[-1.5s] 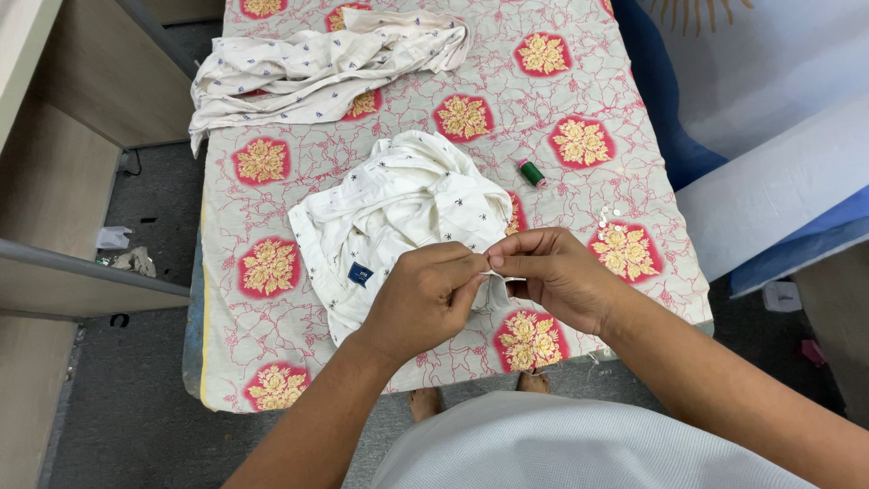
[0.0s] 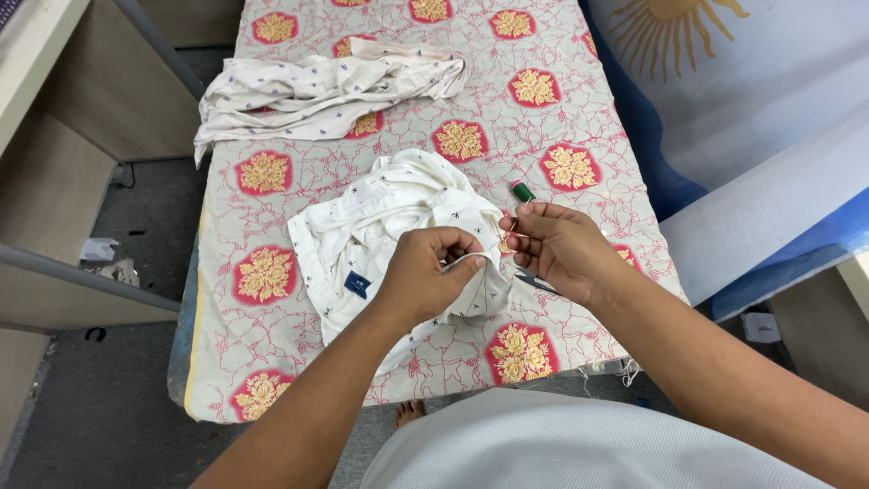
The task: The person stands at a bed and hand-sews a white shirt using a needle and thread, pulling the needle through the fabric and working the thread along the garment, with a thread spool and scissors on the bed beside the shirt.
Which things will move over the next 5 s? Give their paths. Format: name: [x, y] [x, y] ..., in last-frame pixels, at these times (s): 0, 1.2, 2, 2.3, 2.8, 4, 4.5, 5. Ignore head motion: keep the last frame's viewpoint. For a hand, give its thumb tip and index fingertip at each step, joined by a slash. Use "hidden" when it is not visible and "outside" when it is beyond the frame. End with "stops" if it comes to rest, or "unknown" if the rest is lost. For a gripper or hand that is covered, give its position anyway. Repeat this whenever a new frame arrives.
sewing needle with green thread: [517, 217] [584, 242] [597, 227] [598, 227] [604, 226] [468, 284] [463, 281] [482, 262]
left hand: [481, 261]/[480, 258] [462, 277]/[461, 271] [460, 287]/[459, 281] [456, 292]/[460, 280] [458, 288]/[464, 278] [453, 239]/[455, 230] stops
right hand: [512, 202]/[506, 204] [590, 219]/[583, 224] [613, 207]/[603, 213] [612, 208]/[597, 212] [617, 211]/[602, 213] [462, 284]/[472, 275] [453, 275]/[460, 280] [494, 279]/[488, 272]

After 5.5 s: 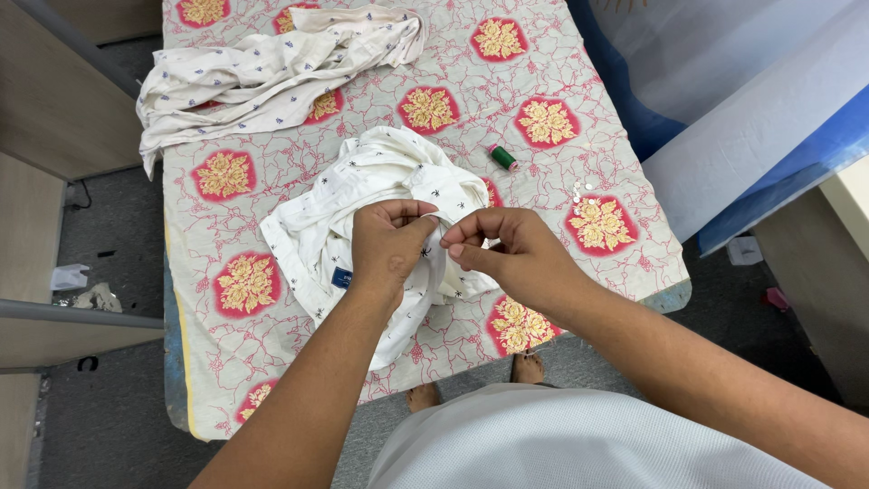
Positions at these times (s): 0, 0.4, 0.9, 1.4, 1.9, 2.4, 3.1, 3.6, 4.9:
sewing needle with green thread: [444, 242] [441, 230] [425, 244] hidden hidden hidden [455, 239] [470, 217] [563, 252]
left hand: [436, 221]/[437, 213] [440, 233]/[445, 227] [444, 240]/[444, 237] [452, 226]/[449, 219] [441, 217]/[441, 215] [433, 224]/[434, 214] [442, 245]/[448, 233] [449, 239]/[455, 225] [401, 228]/[406, 212]
right hand: [458, 256]/[445, 249] [454, 239]/[435, 230] [435, 256]/[421, 245] [437, 258]/[441, 257] [435, 284]/[426, 265] [451, 297]/[426, 265] [452, 242]/[446, 242] [454, 211]/[457, 217] [547, 243]/[550, 251]

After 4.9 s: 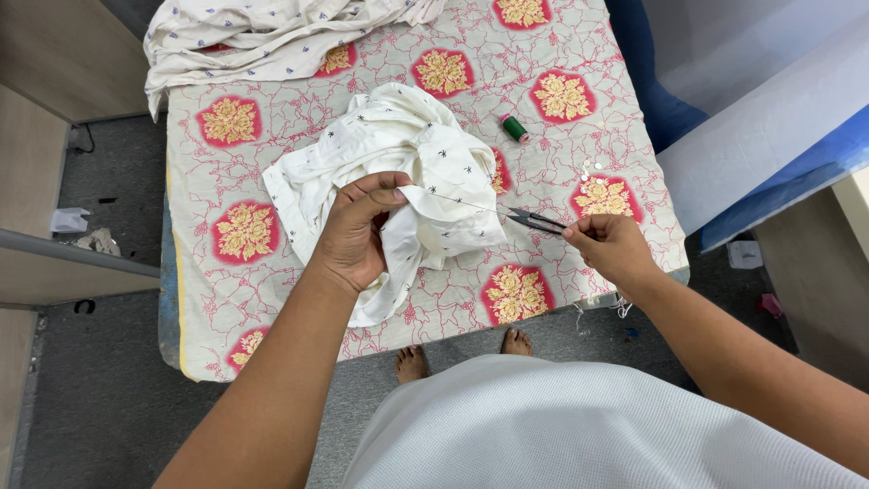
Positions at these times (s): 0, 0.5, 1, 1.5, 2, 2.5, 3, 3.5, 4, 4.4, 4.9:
sewing needle with green thread: [566, 232] [600, 236] [588, 275] [542, 253] [476, 221] [454, 231] [471, 195] [501, 114] [450, 188] [446, 193] [447, 201]
left hand: [406, 189]/[412, 174] [401, 195]/[408, 180] [398, 186]/[404, 170] [410, 193]/[416, 180] [408, 185]/[413, 175] [403, 181]/[407, 171] [416, 190]/[420, 175] [427, 222]/[434, 204] stops
right hand: [551, 222]/[554, 231] [586, 223]/[589, 233] [588, 278]/[583, 270] [504, 266]/[499, 261] [480, 225]/[476, 226] [461, 237]/[458, 236] [477, 199]/[472, 199] [507, 102]/[502, 106] [458, 172]/[450, 177] [460, 181]/[449, 187] [466, 189]/[454, 191]

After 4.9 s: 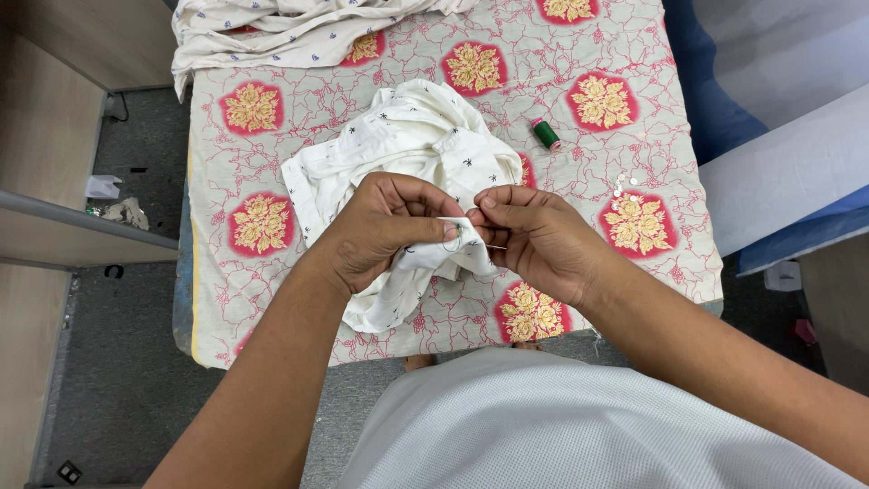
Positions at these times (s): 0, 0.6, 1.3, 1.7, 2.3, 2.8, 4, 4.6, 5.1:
sewing needle with green thread: [471, 211] [477, 229] [483, 227] [485, 230] [486, 225] [483, 224] [483, 228] [491, 227] [478, 214]
left hand: [453, 234]/[460, 215] [453, 231]/[464, 210] [459, 226]/[468, 207] [458, 222]/[467, 202] [463, 218]/[470, 196] [465, 219]/[471, 196] [468, 227]/[476, 207] [470, 227]/[478, 203] [467, 214]/[467, 191]
right hand: [492, 200]/[479, 200] [489, 236]/[478, 230] [495, 236]/[481, 228] [497, 236]/[483, 230] [494, 231]/[485, 228] [489, 225]/[480, 228] [485, 233]/[481, 229] [498, 230]/[491, 220] [487, 249]/[517, 198]

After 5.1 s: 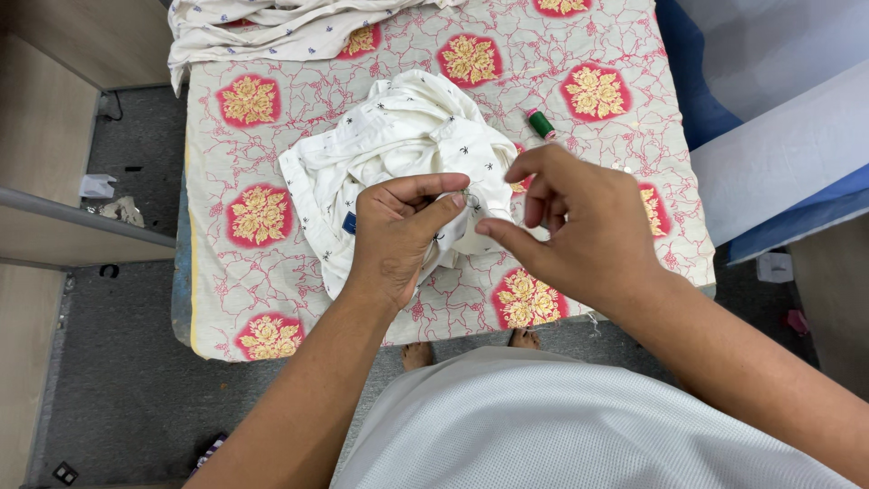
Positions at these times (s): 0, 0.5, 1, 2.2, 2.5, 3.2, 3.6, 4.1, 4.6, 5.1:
sewing needle with green thread: [474, 201] [490, 192] [485, 199] [484, 201] [510, 178] [620, 138] [807, 24] [516, 190] [479, 201] [495, 177]
left hand: [463, 201]/[463, 179] [478, 207]/[479, 188] [478, 207]/[484, 187] [491, 208]/[494, 195] [477, 204]/[484, 190] [459, 193]/[457, 177] [449, 188]/[446, 175] [458, 185]/[456, 171] [467, 188]/[465, 171] [474, 192]/[476, 177]
right hand: [484, 233]/[513, 183] [500, 192]/[499, 194] [490, 207]/[479, 193] [490, 211]/[490, 189] [512, 178]/[521, 175] [634, 167]/[604, 145] [806, 103]/[765, 116] [523, 187]/[511, 192] [491, 203]/[484, 210] [502, 180]/[491, 177]

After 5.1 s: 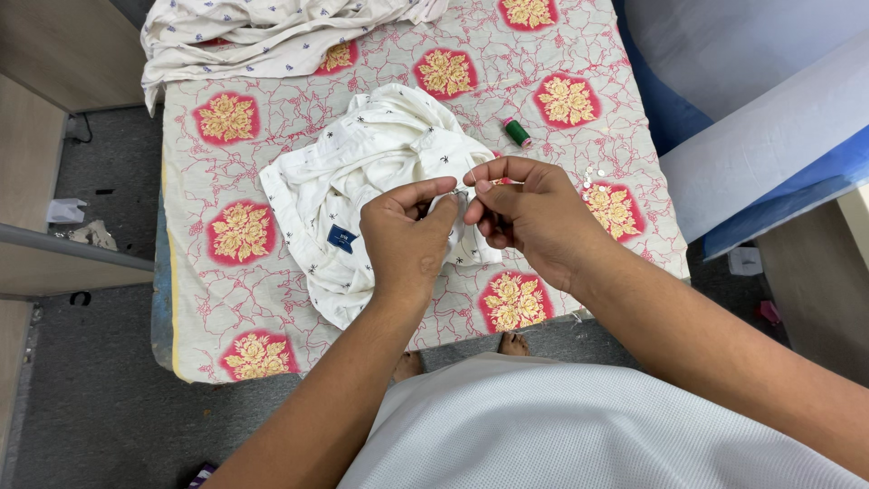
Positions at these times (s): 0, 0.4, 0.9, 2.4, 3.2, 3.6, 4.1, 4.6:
sewing needle with green thread: [472, 183] [488, 180] hidden hidden hidden [466, 218] [466, 208] [503, 140]
left hand: [454, 199]/[455, 185] [461, 202]/[462, 186] [431, 205]/[432, 188] [412, 225]/[411, 211] [437, 217]/[436, 195] [448, 216]/[450, 194] [456, 214]/[462, 198] [477, 213]/[475, 213]
right hand: [480, 187]/[469, 183] [492, 183]/[493, 185] outside/[712, 22] unknown

